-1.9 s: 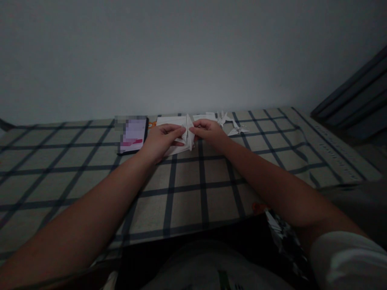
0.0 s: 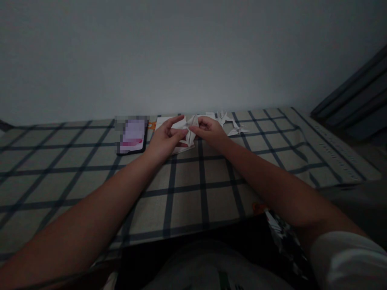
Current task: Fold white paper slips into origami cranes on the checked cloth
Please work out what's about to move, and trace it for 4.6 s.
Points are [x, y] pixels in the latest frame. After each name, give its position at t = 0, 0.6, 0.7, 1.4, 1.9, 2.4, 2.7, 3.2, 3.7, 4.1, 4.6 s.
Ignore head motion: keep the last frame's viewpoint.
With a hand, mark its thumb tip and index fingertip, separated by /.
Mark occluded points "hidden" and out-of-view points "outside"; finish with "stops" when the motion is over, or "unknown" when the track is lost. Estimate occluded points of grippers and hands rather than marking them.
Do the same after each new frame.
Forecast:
partly folded white paper slip: [189, 131] [189, 129] [189, 128] [191, 128] [188, 138] [187, 139] [187, 140] [187, 140] [186, 140] [185, 140] [189, 133]
left hand: [189, 131]/[185, 117] [191, 134]/[185, 117] [191, 135]/[185, 117] [192, 140]/[184, 115] [185, 130]/[186, 131] [184, 130]/[185, 131] [184, 129]/[185, 131] [184, 130]/[185, 133] [184, 128]/[184, 130] [182, 126]/[183, 128] [189, 130]/[187, 120]
right hand: [188, 128]/[192, 128] [188, 123]/[193, 126] [188, 123]/[195, 127] [190, 123]/[196, 127] [185, 138]/[188, 138] [184, 134]/[191, 137] [184, 136]/[190, 137] [185, 135]/[190, 137] [183, 138]/[189, 139] [182, 140]/[190, 140] [187, 127]/[193, 130]

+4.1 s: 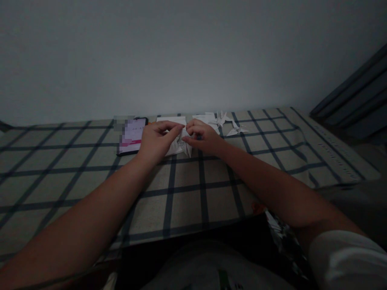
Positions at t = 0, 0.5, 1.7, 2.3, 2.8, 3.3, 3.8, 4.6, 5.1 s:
partly folded white paper slip: [185, 140] [189, 134] [184, 127] [185, 128] [183, 127] [182, 128] [185, 133] stops
left hand: [182, 127]/[183, 128] [189, 130]/[187, 121] [189, 133]/[183, 124] [188, 131]/[184, 127] [185, 130]/[178, 115] [184, 130]/[180, 120] [186, 129]/[182, 132] stops
right hand: [182, 140]/[189, 140] [187, 127]/[193, 131] [186, 131]/[188, 123] [188, 130]/[186, 124] [189, 127]/[187, 122] [188, 129]/[190, 133] [187, 127]/[190, 129] [186, 130]/[193, 136] [185, 136]/[192, 139]

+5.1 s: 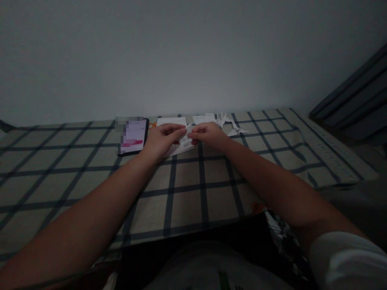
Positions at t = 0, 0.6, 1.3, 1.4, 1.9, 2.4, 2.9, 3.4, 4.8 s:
left hand: [187, 131]/[184, 132] [187, 133]/[184, 133] [189, 135]/[186, 138] [190, 135]/[186, 138] [192, 134]/[188, 138] [186, 125]/[181, 134] [180, 118]/[181, 129] [184, 125]/[185, 124] [187, 130]/[186, 124]
right hand: [186, 137]/[192, 139] [187, 133]/[187, 131] [187, 133]/[188, 130] [187, 133]/[188, 129] [190, 127]/[191, 128] [186, 131]/[191, 134] [188, 130]/[191, 131] [187, 136]/[188, 133] [190, 128]/[191, 132]

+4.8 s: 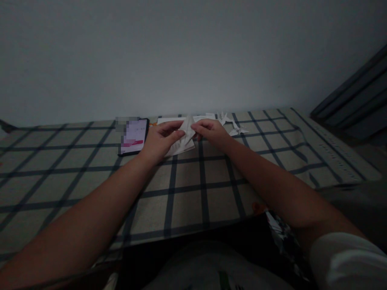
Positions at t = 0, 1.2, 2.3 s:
left hand: [188, 130]/[186, 124] [184, 126]/[186, 129] [192, 133]/[187, 136]
right hand: [190, 127]/[191, 132] [193, 136]/[193, 137] [190, 130]/[189, 122]

